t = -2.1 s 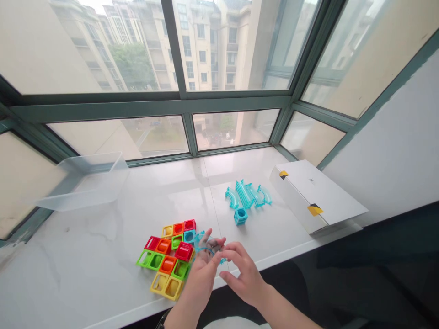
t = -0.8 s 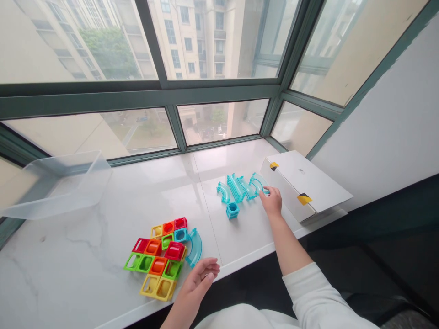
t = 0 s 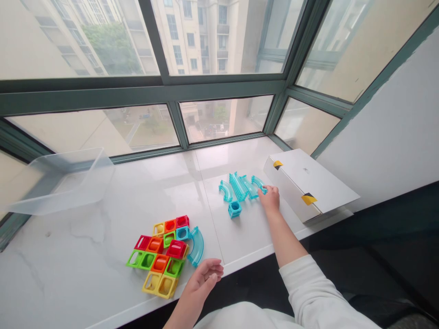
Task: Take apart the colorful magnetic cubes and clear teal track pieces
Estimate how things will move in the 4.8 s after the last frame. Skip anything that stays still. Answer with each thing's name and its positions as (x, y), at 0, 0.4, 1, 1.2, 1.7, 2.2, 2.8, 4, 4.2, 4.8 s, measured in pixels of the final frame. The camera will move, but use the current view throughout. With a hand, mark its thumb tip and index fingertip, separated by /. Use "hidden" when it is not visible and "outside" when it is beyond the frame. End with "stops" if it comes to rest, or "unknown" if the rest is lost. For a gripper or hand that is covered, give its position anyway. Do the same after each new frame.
clear teal curved track piece: (196, 246) (196, 246) (196, 246) (194, 247) (204, 243) (187, 261) (179, 256) (186, 250) (208, 228) (268, 179)
clear teal curved track piece: (196, 249) (196, 249) (196, 249) (194, 249) (204, 245) (188, 264) (179, 260) (184, 255) (187, 261) (195, 258)
left hand: (215, 273)/(220, 263) (210, 270)/(214, 261) (192, 276)/(190, 293) (182, 273)/(180, 287) (183, 268)/(184, 272) (190, 260)/(196, 245) (176, 252)/(184, 238) (189, 252)/(188, 240) (194, 252)/(193, 241) (204, 252)/(200, 242)
right hand: (260, 190)/(262, 187) (262, 201)/(261, 197) (199, 257)/(195, 251) (200, 252)/(198, 250) (212, 241)/(210, 236) (195, 260)/(200, 256) (192, 278)/(189, 278) (201, 275)/(197, 268) (223, 249)/(218, 245) (273, 188)/(270, 188)

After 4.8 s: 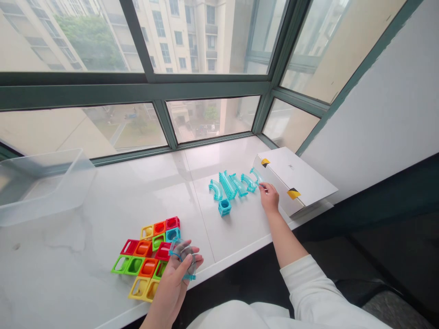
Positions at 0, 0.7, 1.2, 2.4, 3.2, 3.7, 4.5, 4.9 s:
clear teal curved track piece: (257, 176) (248, 181) (247, 182) (247, 182) hidden hidden hidden hidden
clear teal curved track piece: (184, 259) (186, 259) (187, 258) (248, 193) (248, 181) stops
left hand: (193, 252)/(189, 242) (195, 251)/(192, 242) (188, 248)/(192, 240) (195, 253)/(202, 246) (197, 254)/(202, 248) (195, 255)/(200, 249) (150, 269)/(143, 260) (170, 272)/(154, 258)
right hand: (261, 185)/(259, 185) (254, 187)/(252, 186) (257, 189)/(256, 185) (252, 201)/(252, 197) (251, 183)/(251, 183) (251, 184)/(252, 182) (215, 248)/(215, 254) (183, 262)/(181, 246)

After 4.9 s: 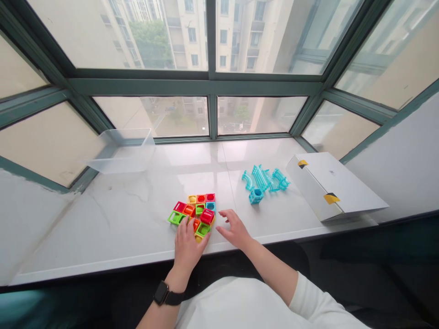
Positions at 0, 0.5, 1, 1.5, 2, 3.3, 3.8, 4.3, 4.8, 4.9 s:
red magnetic cube: (207, 218) (218, 220) (236, 219) (277, 205) (271, 198) stops
red magnetic cube: (211, 197) (211, 197) (211, 197) (211, 197) (211, 197) (211, 197) (223, 213) (230, 220) (255, 217) (263, 214)
cluster of colorful magnetic cubes: (193, 218) (202, 219) (195, 216) (195, 213) (196, 212) (200, 218) stops
left hand: (207, 232)/(196, 218) (211, 237)/(207, 222) (197, 236)/(198, 220) (204, 225)/(200, 212) (204, 225)/(201, 210) (206, 233)/(204, 220) (218, 228)/(220, 213) stops
right hand: (219, 227)/(218, 214) (218, 226)/(219, 218) (238, 224)/(237, 215) (272, 209)/(280, 207) (264, 199)/(273, 201) (229, 227)/(225, 217) (226, 225)/(222, 218) (232, 226)/(231, 221) (255, 225)/(257, 209) (262, 222)/(264, 207)

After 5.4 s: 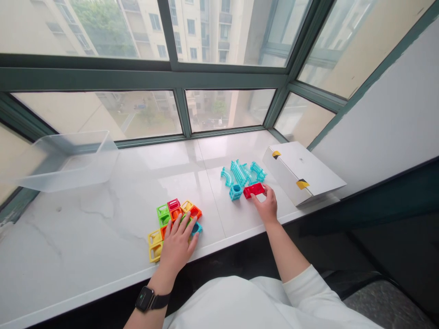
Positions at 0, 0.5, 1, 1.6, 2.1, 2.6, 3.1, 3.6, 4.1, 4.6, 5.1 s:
blue magnetic cube: (198, 228) (198, 228) (198, 228) (198, 228) (198, 228) (197, 230) (201, 229) (205, 239) (216, 222) (239, 189) (237, 188)
left hand: (196, 233)/(198, 216) (196, 233)/(198, 215) (196, 233)/(198, 216) (196, 234)/(199, 217) (193, 237)/(189, 216) (189, 234)/(197, 219) stops
right hand: (253, 194)/(262, 185) (248, 192)/(255, 184) (246, 193)/(255, 185) (250, 203)/(258, 196) (214, 231)/(209, 222) (202, 239)/(199, 230) (204, 236)/(204, 232) (213, 244)/(206, 238) (219, 224)/(219, 217) (237, 194)/(242, 187) (236, 192)/(239, 185)

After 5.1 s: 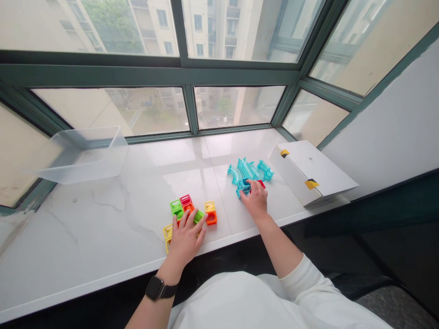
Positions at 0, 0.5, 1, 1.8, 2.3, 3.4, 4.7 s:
orange magnetic cube: (211, 218) (211, 218) (211, 218) (217, 220) (217, 228) (221, 224) (248, 206)
yellow magnetic cube: (210, 207) (210, 207) (210, 207) (211, 213) (206, 226) (199, 240) (217, 244)
left hand: (202, 229)/(207, 216) (202, 228)/(208, 216) (202, 229)/(208, 216) (201, 228)/(205, 214) (206, 233)/(203, 213) (204, 233)/(199, 232) (221, 236)/(221, 231)
right hand: (243, 190)/(246, 182) (243, 189)/(246, 182) (243, 190)/(246, 182) (215, 227)/(217, 220) (216, 233)/(216, 225) (221, 226)/(223, 218) (246, 212)/(249, 203)

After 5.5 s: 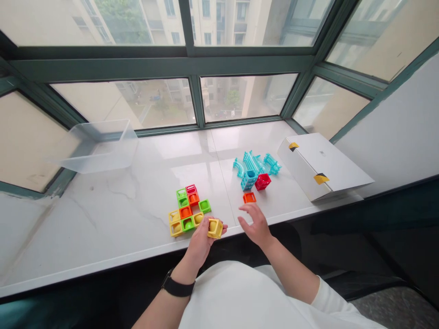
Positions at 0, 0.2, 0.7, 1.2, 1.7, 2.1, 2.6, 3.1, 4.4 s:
yellow magnetic cube: (215, 228) (214, 226) (211, 227) (255, 197) (266, 196) stops
left hand: (209, 216)/(215, 221) (205, 215)/(213, 216) (202, 215)/(214, 211) (200, 217)/(200, 207) (198, 217)/(198, 210) (199, 218)/(198, 212) (199, 217)/(198, 212) (199, 219)/(199, 215) (208, 219)/(205, 205)
right hand: (240, 218)/(239, 209) (221, 235)/(220, 220) (217, 234)/(216, 220) (256, 204)/(260, 193) (264, 201)/(269, 194) (264, 201)/(269, 193) (266, 202)/(275, 192) (233, 214)/(229, 206) (214, 217)/(217, 206)

